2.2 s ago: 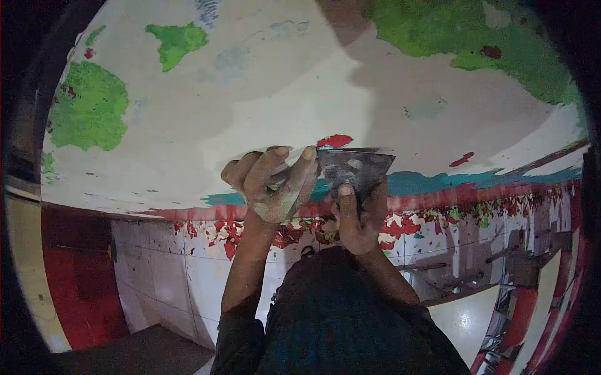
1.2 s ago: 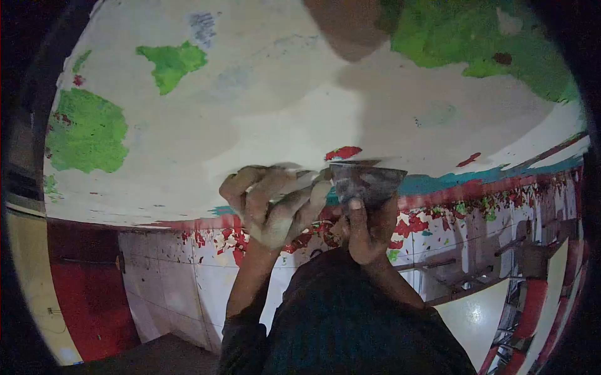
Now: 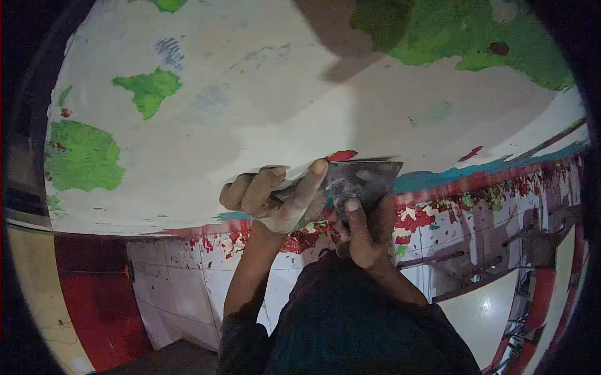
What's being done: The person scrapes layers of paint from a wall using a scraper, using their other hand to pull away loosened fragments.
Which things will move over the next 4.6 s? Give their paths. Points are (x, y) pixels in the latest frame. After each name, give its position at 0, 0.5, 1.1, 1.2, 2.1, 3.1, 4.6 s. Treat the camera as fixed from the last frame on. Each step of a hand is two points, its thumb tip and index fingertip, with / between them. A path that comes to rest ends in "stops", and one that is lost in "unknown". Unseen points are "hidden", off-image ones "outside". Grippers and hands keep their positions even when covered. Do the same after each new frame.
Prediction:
metal paint scraper: (361, 187) (361, 188) (361, 190) (361, 189) (358, 190) (373, 197) (311, 208)
left hand: (317, 178)/(315, 167) (322, 180)/(328, 170) (332, 182)/(329, 171) (326, 180)/(326, 173) (315, 175)/(311, 167) (323, 180)/(319, 172) (316, 170)/(335, 160)
right hand: (351, 200)/(362, 175) (348, 201)/(358, 173) (350, 203)/(356, 178) (351, 200)/(357, 176) (346, 202)/(355, 179) (362, 207)/(371, 182) (316, 212)/(307, 198)

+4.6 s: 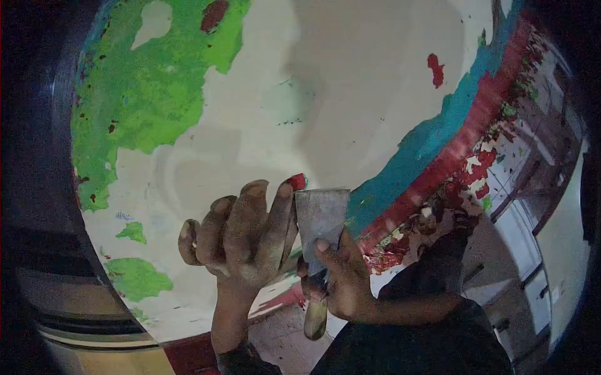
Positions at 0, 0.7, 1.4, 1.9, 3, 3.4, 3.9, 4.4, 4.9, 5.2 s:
metal paint scraper: (319, 234) (315, 233) (337, 229) (358, 222) (372, 221) (366, 209) (336, 206) (344, 218) (358, 201) (367, 194)
left hand: (283, 208)/(283, 193) (277, 213)/(297, 197) (285, 210)/(299, 199) (287, 208)/(298, 187) (276, 213)/(270, 197) (283, 234)/(279, 230) (286, 210)/(290, 195) (284, 220)/(281, 226) (288, 196)/(274, 203) (292, 198)/(282, 205)
right hand: (320, 237)/(317, 227) (313, 237)/(307, 225) (330, 235)/(329, 211) (356, 231)/(356, 207) (371, 231)/(366, 208) (367, 221)/(365, 203) (337, 216)/(335, 198) (345, 229)/(342, 203) (358, 211)/(356, 190) (366, 204)/(363, 180)

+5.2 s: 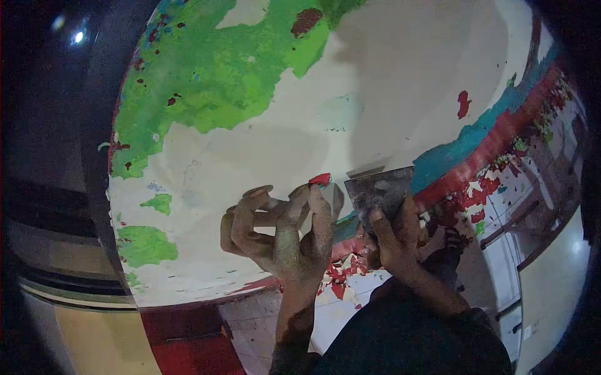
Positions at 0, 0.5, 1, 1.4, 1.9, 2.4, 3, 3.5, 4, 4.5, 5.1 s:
metal paint scraper: (378, 201) (396, 193) (370, 199) (356, 203) (352, 202) (353, 203) (353, 205) (358, 206) (351, 204) (360, 205) (366, 206)
left hand: (315, 193)/(306, 198) (329, 192)/(314, 208) (318, 209)/(314, 223) (309, 205)/(302, 202) (313, 195)/(308, 193) (312, 198)/(316, 194) (313, 198)/(316, 195) (315, 213)/(307, 203) (306, 199)/(303, 195) (307, 200)/(314, 190) (300, 198)/(304, 188)
right hand: (376, 210)/(376, 187) (394, 202)/(395, 176) (370, 213)/(370, 191) (353, 214)/(356, 197) (349, 213)/(349, 193) (349, 217)/(350, 191) (351, 217)/(352, 192) (354, 217)/(355, 194) (350, 217)/(350, 198) (360, 217)/(360, 196) (366, 218)/(364, 195)

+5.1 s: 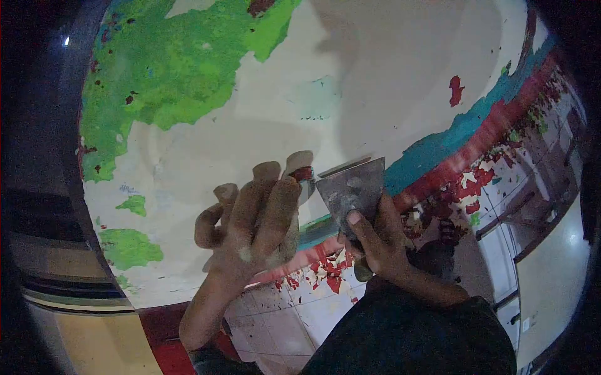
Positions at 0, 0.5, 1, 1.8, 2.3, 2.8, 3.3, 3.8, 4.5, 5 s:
metal paint scraper: (354, 200) (353, 201) (354, 206) (367, 204) (368, 202) (353, 193) (343, 190) (338, 194) (338, 198) (335, 200)
left hand: (282, 194)/(284, 183) (288, 179)/(288, 183) (289, 177)/(284, 181) (291, 190)/(297, 184) (272, 188)/(273, 187) (297, 228)/(287, 227) (298, 201)/(289, 184) (300, 202)/(297, 188) (301, 211)/(292, 194) (298, 213)/(289, 196)
right hand: (353, 213)/(352, 188) (353, 215)/(350, 190) (354, 220)/(353, 196) (368, 220)/(364, 195) (370, 218)/(365, 191) (354, 208)/(353, 189) (344, 203)/(343, 184) (334, 209)/(336, 182) (334, 214)/(336, 189) (331, 216)/(334, 192)

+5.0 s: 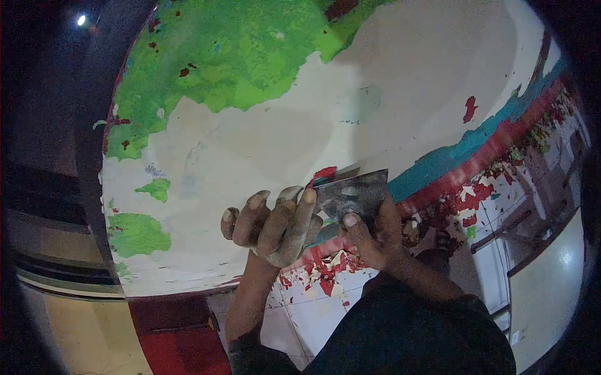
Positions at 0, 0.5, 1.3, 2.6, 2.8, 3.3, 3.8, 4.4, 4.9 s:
metal paint scraper: (352, 201) (350, 204) (362, 222) (378, 189) (379, 181) (376, 184) (376, 183) (376, 183) (376, 192)
left hand: (317, 210)/(311, 193) (315, 212)/(307, 197) (316, 225)/(323, 234) (308, 218)/(301, 227) (307, 203)/(303, 208) (314, 199)/(315, 197) (319, 208)/(316, 217) (314, 198)/(317, 193) (310, 202)/(315, 201)
right hand: (348, 216)/(351, 193) (345, 218)/(350, 196) (365, 232)/(374, 215) (371, 202)/(384, 188) (374, 195)/(390, 182) (369, 197)/(380, 179) (371, 195)/(378, 173) (371, 196)/(376, 175) (374, 203)/(380, 181)

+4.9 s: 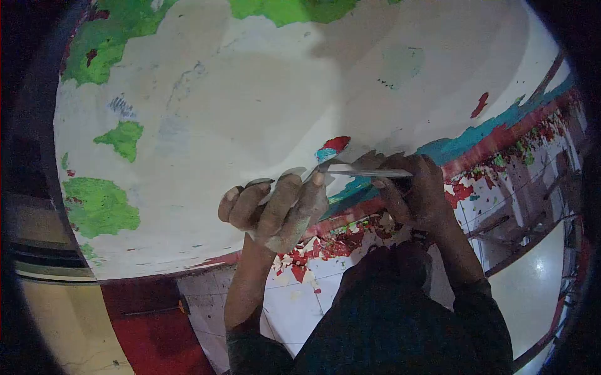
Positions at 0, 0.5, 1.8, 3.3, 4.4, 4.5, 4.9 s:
metal paint scraper: (380, 174) (378, 165) (372, 182) (371, 171) (376, 206) (381, 201) (333, 206)
left hand: (305, 180)/(315, 179) (309, 175)/(313, 171) (306, 192)/(310, 201) (306, 179)/(314, 172) (333, 214)/(318, 215) (323, 220)/(307, 226) (302, 171)/(318, 155)
right hand: (377, 187)/(387, 164) (374, 178)/(387, 160) (369, 196)/(384, 181) (367, 186)/(378, 172) (383, 217)/(392, 198) (383, 212)/(389, 193) (331, 211)/(328, 191)

